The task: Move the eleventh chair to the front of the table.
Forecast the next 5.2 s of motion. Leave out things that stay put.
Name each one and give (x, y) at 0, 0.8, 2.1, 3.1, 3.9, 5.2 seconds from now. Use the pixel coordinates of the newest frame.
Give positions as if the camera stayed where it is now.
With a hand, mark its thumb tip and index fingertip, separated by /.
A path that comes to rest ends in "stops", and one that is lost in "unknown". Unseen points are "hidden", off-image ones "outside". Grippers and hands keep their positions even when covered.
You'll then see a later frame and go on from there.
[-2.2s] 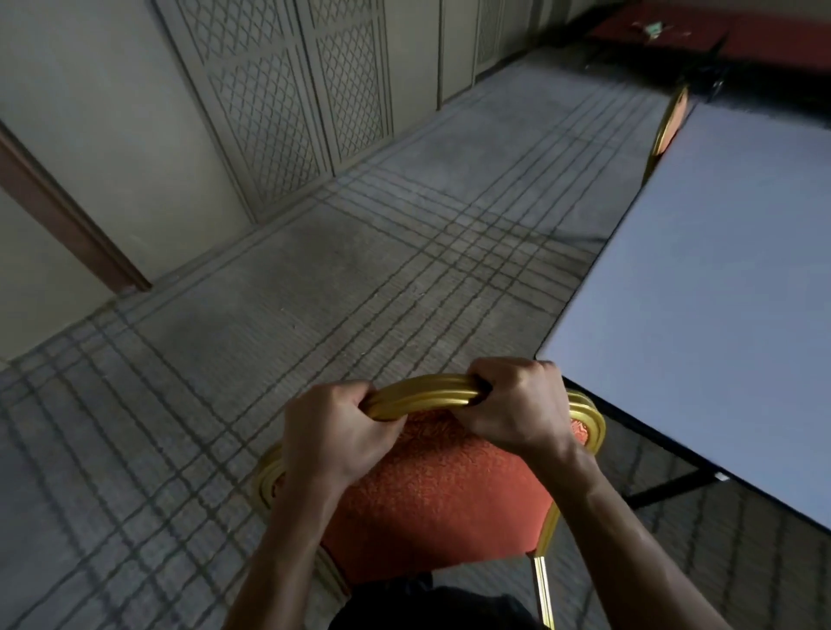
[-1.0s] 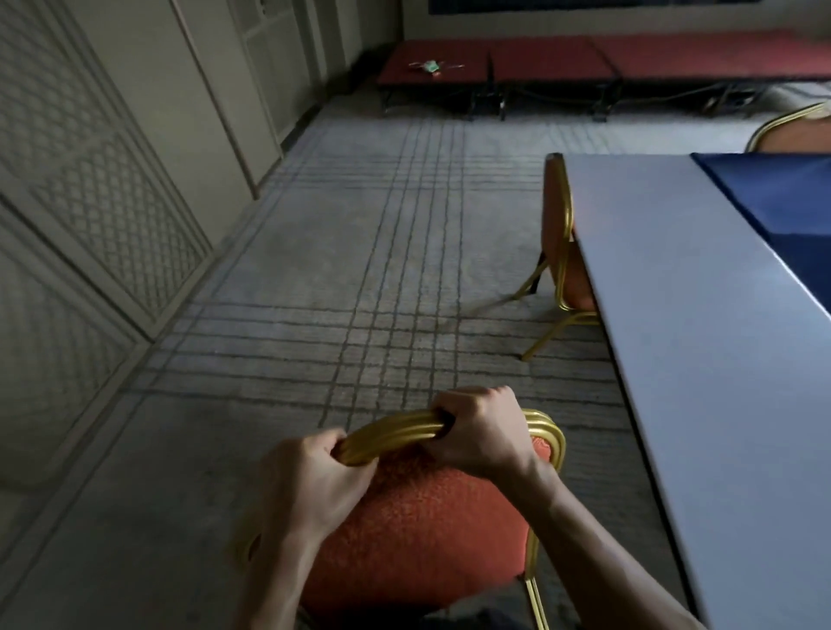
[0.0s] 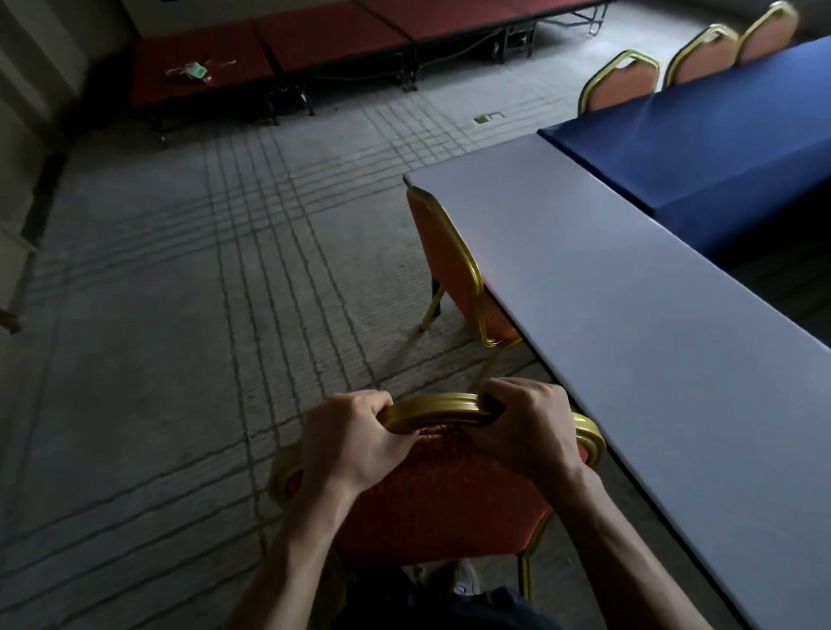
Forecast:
orange banquet chair with gold frame: (441, 500) (451, 361) (543, 309) (439, 375) (378, 408) (453, 381)
left hand: (416, 420)/(375, 432) (480, 312)/(459, 302) (571, 276)/(558, 270) (422, 372)/(417, 369) (342, 404)/(366, 380) (440, 369)/(445, 385)
right hand: (463, 412)/(492, 417) (510, 343)/(529, 354) (597, 309)/(606, 317) (422, 393)/(437, 409) (335, 449)/(370, 443) (452, 399)/(449, 399)

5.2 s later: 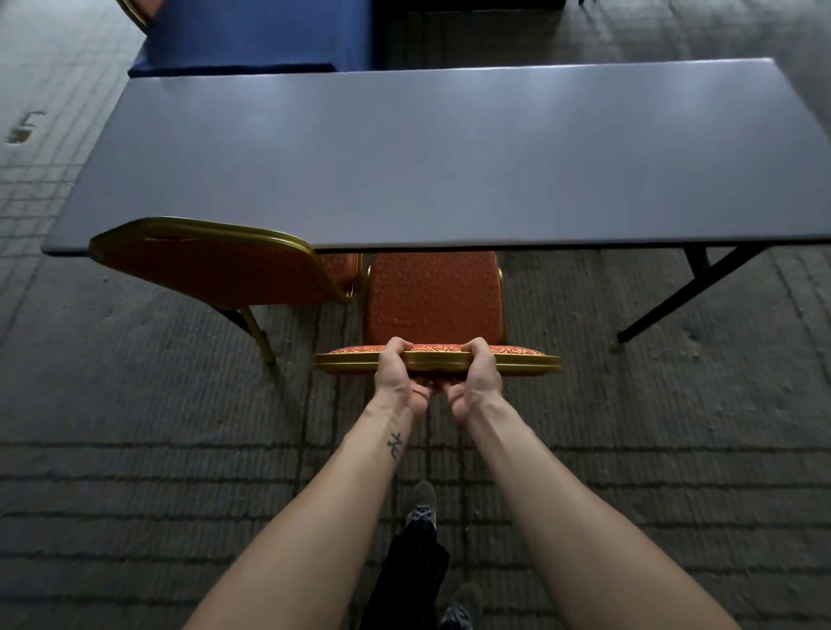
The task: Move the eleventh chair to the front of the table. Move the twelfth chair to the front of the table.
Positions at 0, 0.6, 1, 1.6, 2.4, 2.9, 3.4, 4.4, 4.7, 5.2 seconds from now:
orange banquet chair with gold frame: (435, 335) (434, 268) (437, 262) (441, 258) (440, 248) (407, 278) (407, 278) hidden hidden hidden
left hand: (414, 342)/(430, 348) (418, 250)/(420, 257) (419, 232)/(425, 239) (423, 228)/(430, 235) (407, 204)/(439, 234) (697, 200)/(724, 222) outside outside outside outside
right hand: (459, 347)/(451, 352) (453, 251)/(450, 259) (455, 235)/(450, 243) (464, 230)/(454, 240) (470, 207)/(456, 233) (784, 228)/(734, 232) outside outside outside outside

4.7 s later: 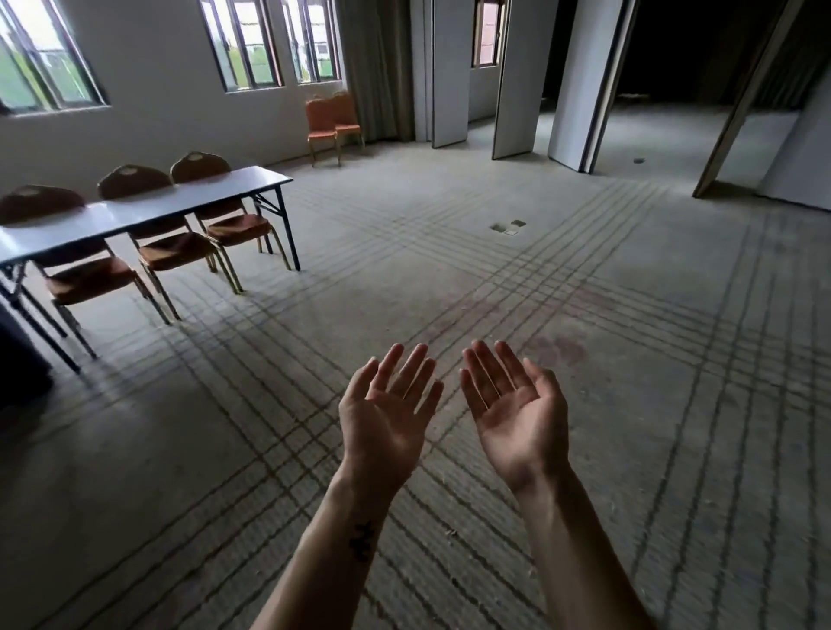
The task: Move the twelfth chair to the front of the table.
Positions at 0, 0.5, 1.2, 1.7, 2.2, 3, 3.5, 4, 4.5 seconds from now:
left hand: (383, 360)/(409, 345) (376, 223)/(389, 219) (391, 158)/(398, 158) (391, 141)/(397, 141) (373, 116)/(379, 116) (353, 107)/(356, 107) (338, 96)/(341, 97) (327, 91)/(330, 91) (308, 91)/(311, 91)
right hand: (520, 364)/(490, 348) (448, 220)/(433, 218) (432, 155)/(423, 156) (426, 139)/(419, 139) (402, 114)/(397, 115) (375, 106)/(370, 107) (359, 96)/(355, 98) (345, 91)/(342, 92) (325, 90)/(321, 91)

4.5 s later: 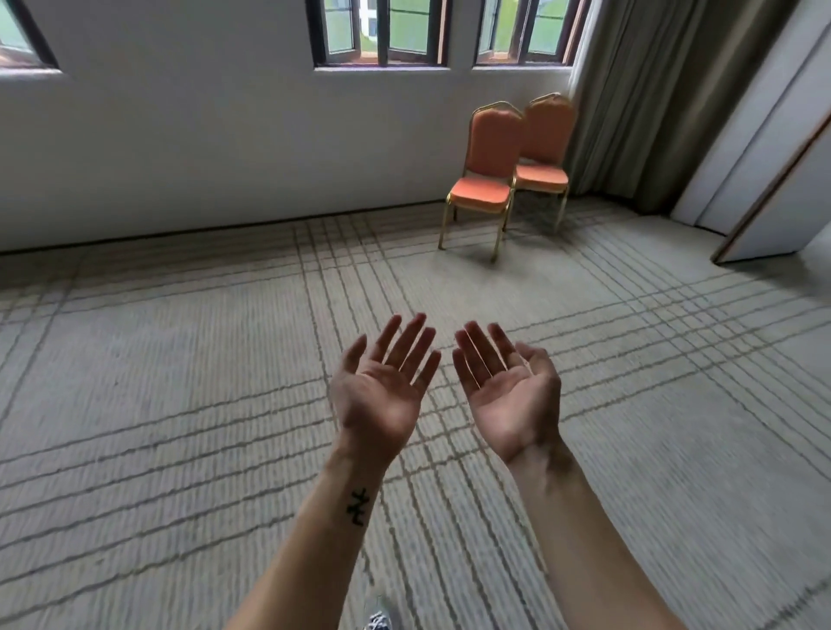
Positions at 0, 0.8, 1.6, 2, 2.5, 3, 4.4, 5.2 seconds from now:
left hand: (372, 338)/(407, 320) (393, 146)/(409, 146) (390, 88)/(400, 91) (398, 76)/(406, 80) (409, 68)/(417, 71) (430, 60)/(437, 63) (503, 79)/(506, 85) (514, 92)/(513, 93)
right hand: (510, 344)/(485, 327) (458, 145)/(447, 146) (432, 95)/(427, 97) (434, 82)/(429, 80) (438, 72)/(434, 73) (455, 65)/(453, 66) (500, 92)/(502, 96) (505, 96)/(504, 103)

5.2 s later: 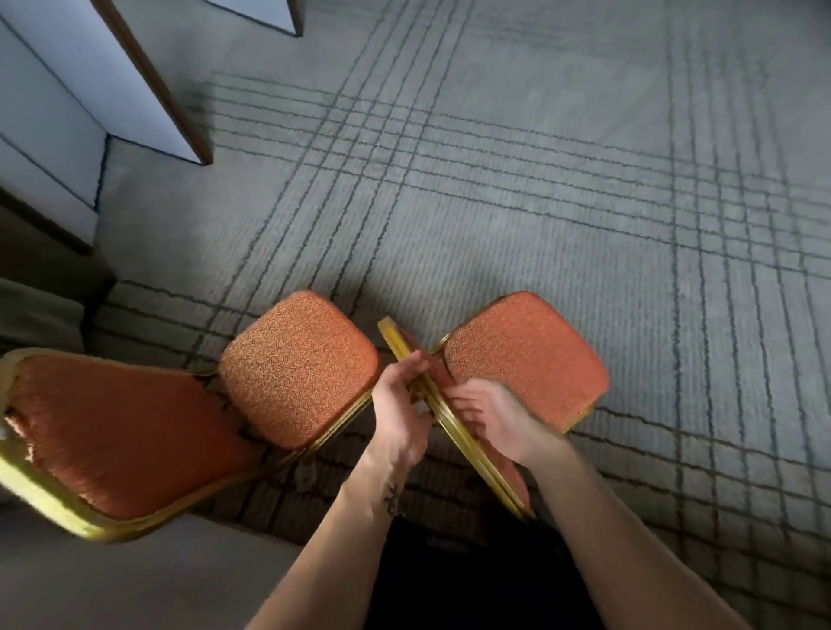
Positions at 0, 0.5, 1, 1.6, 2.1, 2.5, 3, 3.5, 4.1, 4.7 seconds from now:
orange banquet chair with gold frame: (493, 396) (529, 371) (551, 351) (588, 348) (601, 338) (620, 305) (668, 236) (721, 150) (753, 103) (775, 59)
left hand: (412, 365)/(431, 358) (519, 303)/(530, 294) (611, 256)/(638, 232) (683, 211)/(698, 195) (731, 179)/(722, 165) (793, 131)/(774, 123) outside outside outside outside
right hand: (452, 390)/(441, 400) (536, 343)/(537, 323) (648, 252)/(652, 251) (718, 216)/(743, 233) (761, 208)/(798, 214) outside outside outside outside outside

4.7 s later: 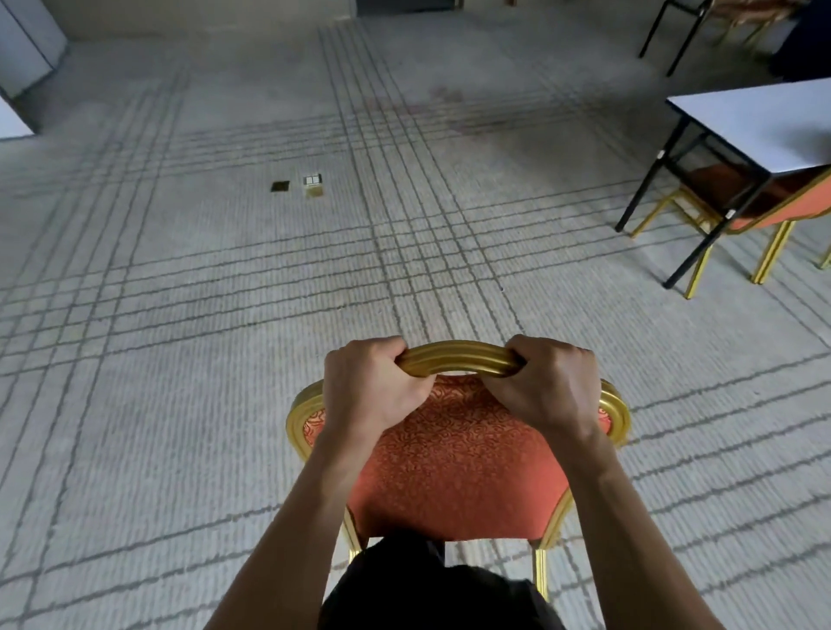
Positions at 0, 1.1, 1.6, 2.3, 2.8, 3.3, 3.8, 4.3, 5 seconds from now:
orange banquet chair with gold frame: (454, 461) (470, 128) (454, 62) (478, 8) outside outside outside outside outside
left hand: (420, 365)/(387, 380) (452, 88)/(436, 84) (445, 35)/(429, 32) outside outside outside outside outside outside
right hand: (495, 368)/(522, 375) (487, 96)/(500, 97) (474, 32)/(481, 38) outside outside outside outside outside outside

